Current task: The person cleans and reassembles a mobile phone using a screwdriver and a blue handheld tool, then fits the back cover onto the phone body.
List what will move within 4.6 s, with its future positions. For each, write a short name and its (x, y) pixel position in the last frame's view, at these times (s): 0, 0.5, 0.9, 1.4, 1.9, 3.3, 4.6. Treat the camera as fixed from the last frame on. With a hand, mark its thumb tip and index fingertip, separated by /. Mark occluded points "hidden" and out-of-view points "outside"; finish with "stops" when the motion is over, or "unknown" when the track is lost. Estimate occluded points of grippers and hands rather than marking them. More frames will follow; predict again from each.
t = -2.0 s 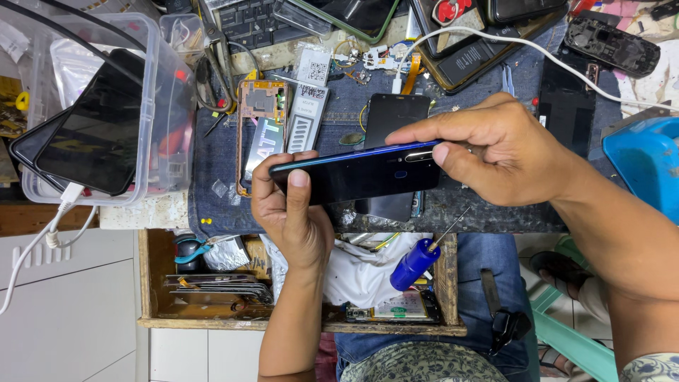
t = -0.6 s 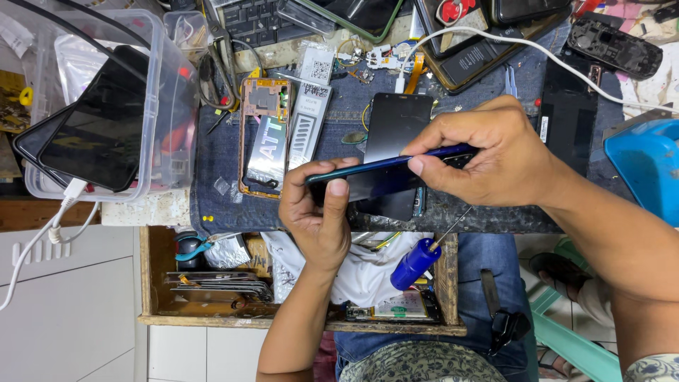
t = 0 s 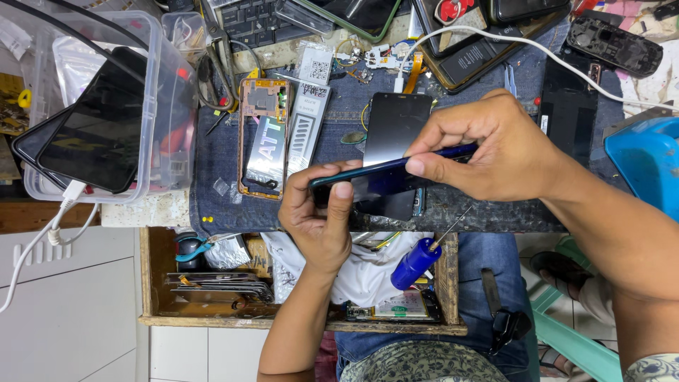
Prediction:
blue Vivo smartphone: (395, 175) (397, 178) (413, 193) (406, 195) (415, 208) (391, 208) (394, 213)
left hand: (346, 183)/(333, 171) (350, 177)/(339, 164) (373, 178)/(365, 154) (370, 179)/(355, 154) (379, 179)/(361, 148) (374, 180)/(366, 160) (385, 190)/(380, 166)
right hand: (413, 167)/(418, 160) (414, 168)/(421, 160) (420, 150)/(412, 149) (413, 187)/(416, 175) (415, 188)/(392, 165) (414, 166)/(402, 161) (419, 175)/(431, 179)

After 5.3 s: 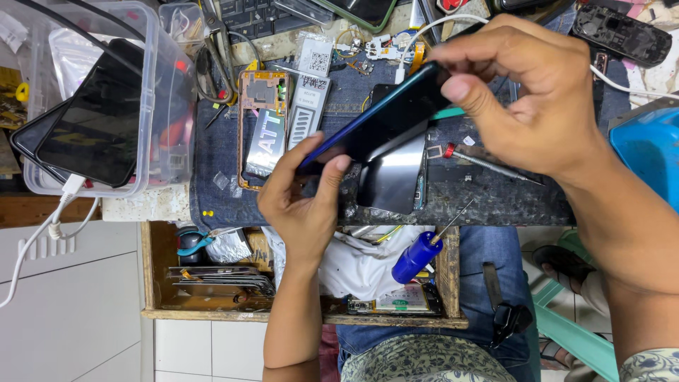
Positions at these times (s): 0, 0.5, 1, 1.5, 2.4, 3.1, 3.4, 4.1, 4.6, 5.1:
blue Vivo smartphone: (379, 121) (351, 117) (347, 114) (339, 119) (308, 181) (302, 175) (305, 169) (312, 163) (323, 161) (376, 175)
left hand: (344, 160)/(315, 138) (301, 154)/(259, 129) (286, 152)/(257, 130) (278, 149)/(245, 124) (346, 182)/(298, 120) (326, 176)/(293, 123) (303, 192)/(292, 122) (293, 202)/(324, 115) (304, 199)/(334, 112) (333, 204)/(384, 143)
right hand: (447, 78)/(450, 59) (440, 76)/(447, 75) (435, 72)/(433, 75) (425, 91)/(424, 70) (393, 172)/(387, 146) (393, 171)/(385, 123) (373, 199)/(374, 182) (381, 232)/(369, 214) (382, 237)/(383, 228) (382, 235)/(390, 125)

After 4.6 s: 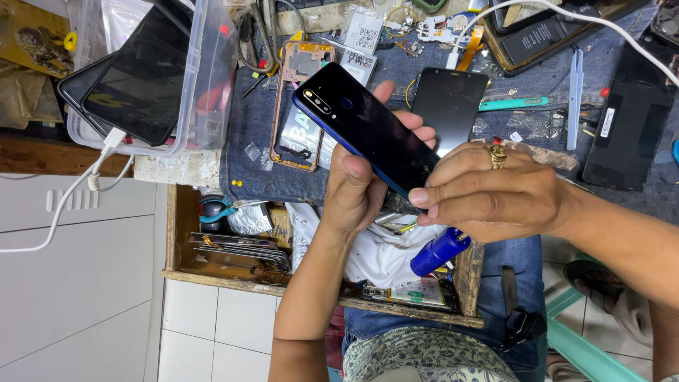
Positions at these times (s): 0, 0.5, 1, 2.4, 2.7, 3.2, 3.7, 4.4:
blue Vivo smartphone: (371, 133) (426, 153) (422, 104) (417, 143) (430, 148) (424, 151) (419, 158) (418, 158)
left hand: (351, 168)/(385, 86) (383, 175)/(434, 123) (358, 127)/(351, 110) (359, 129)/(347, 106) (383, 138)/(371, 126) (378, 139)/(372, 129) (354, 133)/(366, 123) (334, 126)/(345, 124)
right hand: (421, 218)/(428, 207) (427, 213)/(457, 97) (484, 96)/(500, 49) (461, 118)/(438, 115) (454, 124)/(462, 131) (478, 108)/(444, 121) (445, 140)/(425, 132) (451, 135)/(431, 128)

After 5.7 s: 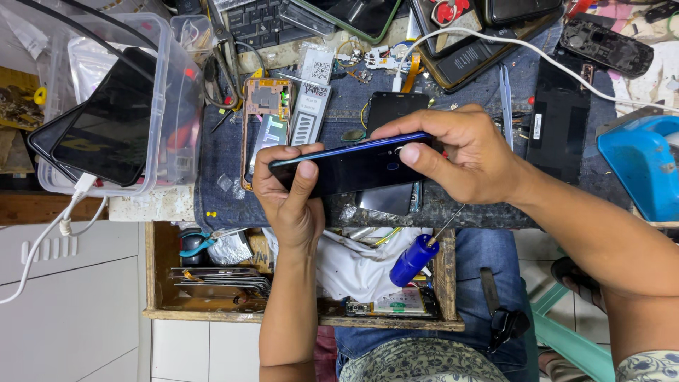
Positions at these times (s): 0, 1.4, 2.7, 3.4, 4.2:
blue Vivo smartphone: (355, 167) (361, 166) (349, 166) (350, 165) (368, 155)
left hand: (310, 167)/(291, 154) (344, 163)/(311, 152) (364, 172)/(280, 137) (363, 171)/(284, 139) (323, 162)/(308, 143)
right hand: (402, 152)/(382, 137) (385, 165)/(376, 154) (383, 172)/(373, 157) (380, 173)/(372, 156) (404, 135)/(398, 126)

